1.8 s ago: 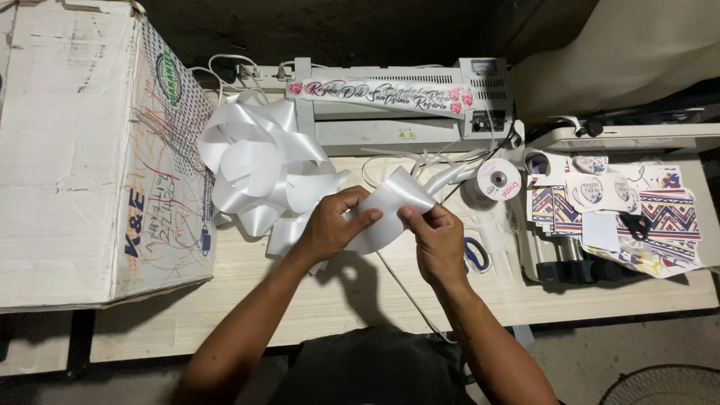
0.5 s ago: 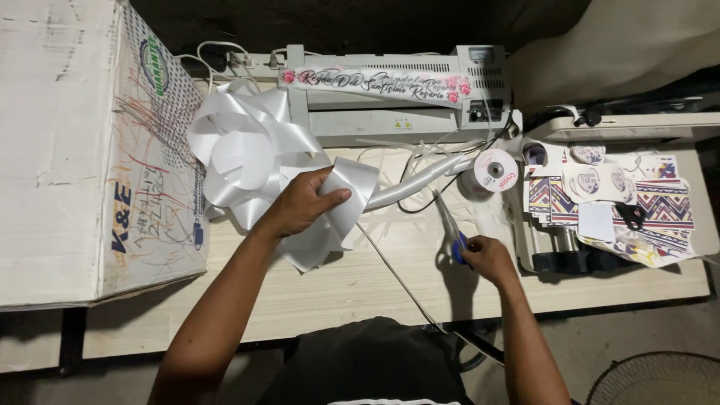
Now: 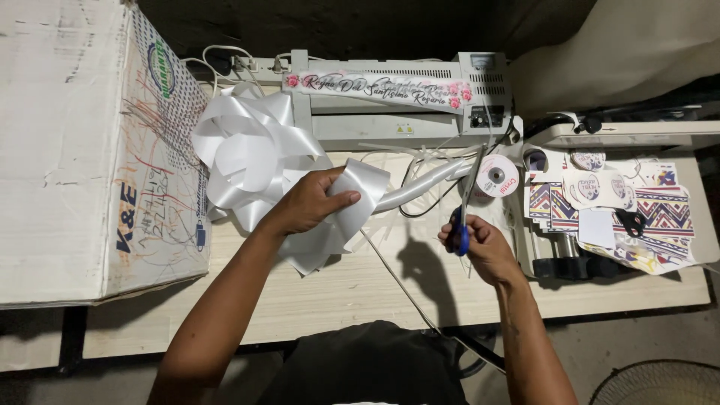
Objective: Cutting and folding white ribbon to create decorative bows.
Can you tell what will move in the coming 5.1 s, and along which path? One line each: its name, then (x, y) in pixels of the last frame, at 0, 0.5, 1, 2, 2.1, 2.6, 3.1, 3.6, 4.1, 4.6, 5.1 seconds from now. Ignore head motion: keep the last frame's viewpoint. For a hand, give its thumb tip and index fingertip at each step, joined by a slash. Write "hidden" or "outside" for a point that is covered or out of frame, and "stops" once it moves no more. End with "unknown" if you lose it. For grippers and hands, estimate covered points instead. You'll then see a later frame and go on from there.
blue-handled scissors: (464, 219) (417, 257) (414, 255) (414, 256) (414, 256) (413, 256) (411, 258) (411, 261) (406, 261) (403, 242) (402, 241)
short white satin ribbon piece: (350, 208) (352, 207) (353, 219) (354, 219) (355, 217) (356, 222) (356, 228) (355, 228) (354, 231) (351, 218) (355, 221)
left hand: (360, 194)/(361, 182) (359, 197)/(368, 185) (369, 206)/(377, 196) (372, 206)/(381, 195) (373, 205)/(377, 198) (377, 210)/(384, 204) (377, 223)/(388, 211) (376, 219)/(382, 213) (378, 223)/(387, 216) (376, 206)/(398, 180) (380, 211)/(402, 184)
right hand: (455, 232)/(454, 222) (423, 300)/(417, 272) (418, 301)/(413, 273) (419, 297)/(421, 279) (419, 297)/(417, 279) (425, 303)/(416, 282) (422, 308)/(416, 283) (419, 306)/(418, 286) (416, 307)/(409, 283) (400, 270)/(407, 264) (398, 268)/(403, 262)

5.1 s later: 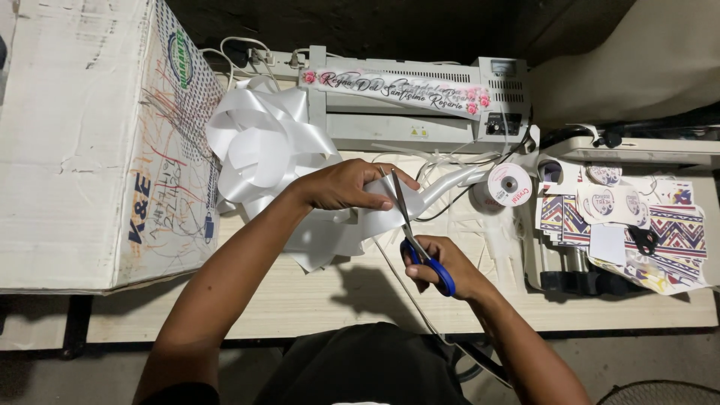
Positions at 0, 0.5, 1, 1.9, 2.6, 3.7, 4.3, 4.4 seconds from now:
blue-handled scissors: (415, 246) (415, 248) (432, 239) (470, 269) stops
short white satin ribbon piece: (366, 222) (363, 229) (356, 233) (356, 249) (320, 249) (199, 89) (295, 164) (295, 164)
long white satin ribbon: (436, 190) (439, 188) (440, 188) (419, 223) (463, 195) (443, 212) (506, 196) (531, 210)
left hand: (392, 214)/(415, 187) (394, 221)/(417, 199) (384, 218)/(401, 194) (380, 227)/(384, 221) (356, 234)/(351, 224) (157, 55)/(167, 69) (385, 265)/(405, 220) (415, 257)/(419, 193)
right hand: (405, 271)/(410, 265) (403, 268)/(410, 267) (413, 258)/(419, 250) (416, 225)/(412, 207) (506, 191)/(498, 188) (451, 212)/(447, 203) (554, 177)/(545, 174) (579, 183)/(561, 178)

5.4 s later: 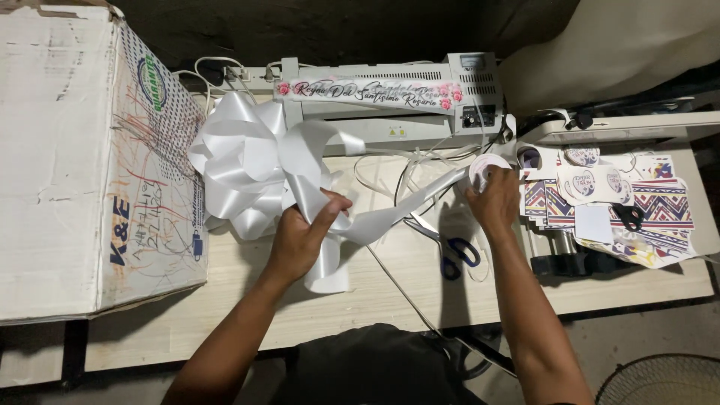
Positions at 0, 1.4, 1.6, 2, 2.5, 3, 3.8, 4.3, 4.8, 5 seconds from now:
white ribbon spool: (489, 173) (467, 212) (449, 196) (447, 214) (450, 181) (482, 201) (480, 174) (496, 195) (451, 167) (456, 192)
long white satin ribbon: (349, 223) (362, 194) (369, 200) (373, 211) (373, 225) (365, 211) (365, 222) (368, 216) (369, 239) (370, 220)
left hand: (337, 202)/(347, 207) (421, 229)/(435, 173) (436, 254)/(433, 221) (379, 185)/(375, 198) (408, 220)/(402, 181) (358, 163)/(359, 179) (406, 218)/(396, 168) (366, 170)/(360, 187) (422, 217)/(419, 201) (373, 175)/(382, 185)
right hand: (467, 190)/(488, 168) (494, 235)/(481, 157) (471, 230)/(480, 147) (465, 244)/(470, 165) (456, 223)/(491, 142) (495, 233)/(488, 155) (517, 199)/(505, 127) (504, 222)/(495, 150) (459, 204)/(493, 128) (471, 224)/(482, 146)

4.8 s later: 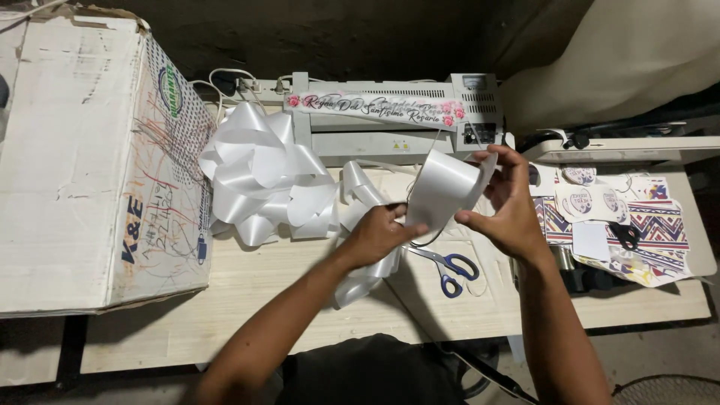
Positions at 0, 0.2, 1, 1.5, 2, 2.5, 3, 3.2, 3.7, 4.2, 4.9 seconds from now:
white ribbon spool: (452, 182) (457, 207) (439, 187) (428, 183) (450, 222) (445, 173) (475, 181) (457, 176) (447, 215) (439, 183) (454, 180)
long white satin ribbon: (371, 250) (374, 231) (368, 233) (366, 244) (359, 233) (376, 248) (361, 237) (366, 244) (366, 237) (369, 256) (366, 250)
left hand: (423, 229)/(421, 214) (378, 188)/(385, 198) (380, 188)/(383, 199) (386, 219)/(376, 175) (355, 171)/(345, 188) (390, 205)/(410, 216) (357, 189)/(353, 187) (385, 191)/(392, 176) (371, 172)/(378, 184) (408, 212)/(409, 190) (395, 206)/(390, 178)
right hand: (459, 218)/(492, 147) (471, 238)/(482, 163) (438, 222)/(466, 153) (434, 215)/(469, 148) (468, 247)/(455, 176) (449, 210)/(481, 149) (495, 223)/(486, 154) (468, 204)/(492, 146) (462, 242)/(472, 169) (455, 217)/(478, 152) (468, 213)/(498, 151)

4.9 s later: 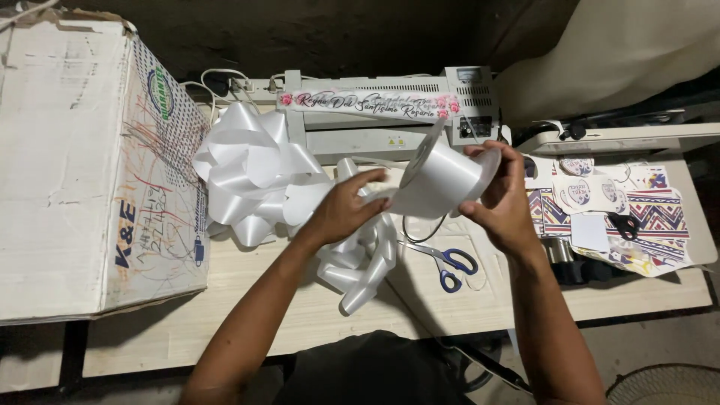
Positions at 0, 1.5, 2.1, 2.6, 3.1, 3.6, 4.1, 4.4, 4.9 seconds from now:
white ribbon spool: (448, 174) (457, 163) (447, 232) (435, 172) (449, 170) (432, 218) (424, 176) (429, 216) (432, 176)
left hand: (390, 202)/(384, 174) (361, 204)/(356, 187) (359, 162)/(346, 183) (400, 203)/(405, 193) (361, 188)/(351, 163) (361, 167)/(363, 183) (404, 219)/(392, 195) (361, 166)/(364, 183) (400, 213)/(402, 188)
right hand: (462, 207)/(491, 143) (478, 201)/(485, 141) (465, 258)/(450, 180) (437, 207)/(472, 140) (461, 212)/(480, 145) (447, 244)/(452, 170) (425, 217)/(464, 144) (443, 244)/(448, 170) (433, 218)/(473, 142)

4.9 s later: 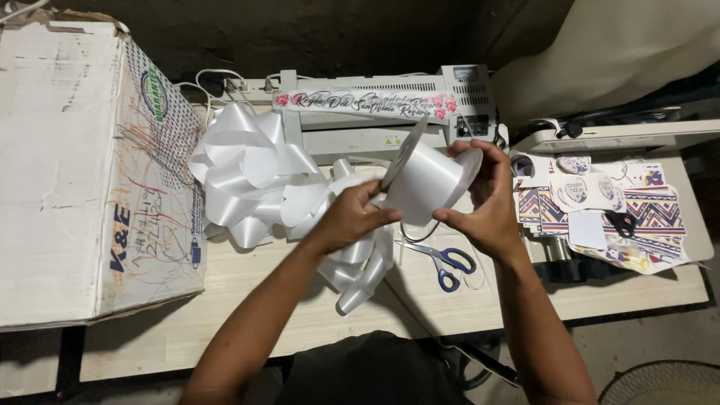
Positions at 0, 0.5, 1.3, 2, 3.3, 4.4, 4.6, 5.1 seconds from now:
white ribbon spool: (432, 174) (455, 173) (453, 174) (464, 180) (426, 175) (434, 187) (442, 223) (435, 180)
long white satin ribbon: (360, 256) (357, 241) (357, 248) (356, 244) (362, 255) (366, 239) (353, 239) (363, 247)
left hand: (399, 212)/(402, 187) (360, 197)/(352, 190) (378, 204)/(373, 189) (366, 193)/(346, 206) (402, 199)/(392, 177) (382, 187)/(380, 201) (363, 172)/(351, 188) (383, 192)/(397, 187)
right hand: (434, 217)/(473, 141) (473, 216)/(480, 144) (466, 218)/(487, 143) (477, 233)/(474, 150) (424, 214)/(470, 142) (430, 224)/(459, 152) (455, 262)/(449, 178) (433, 223)/(478, 147)

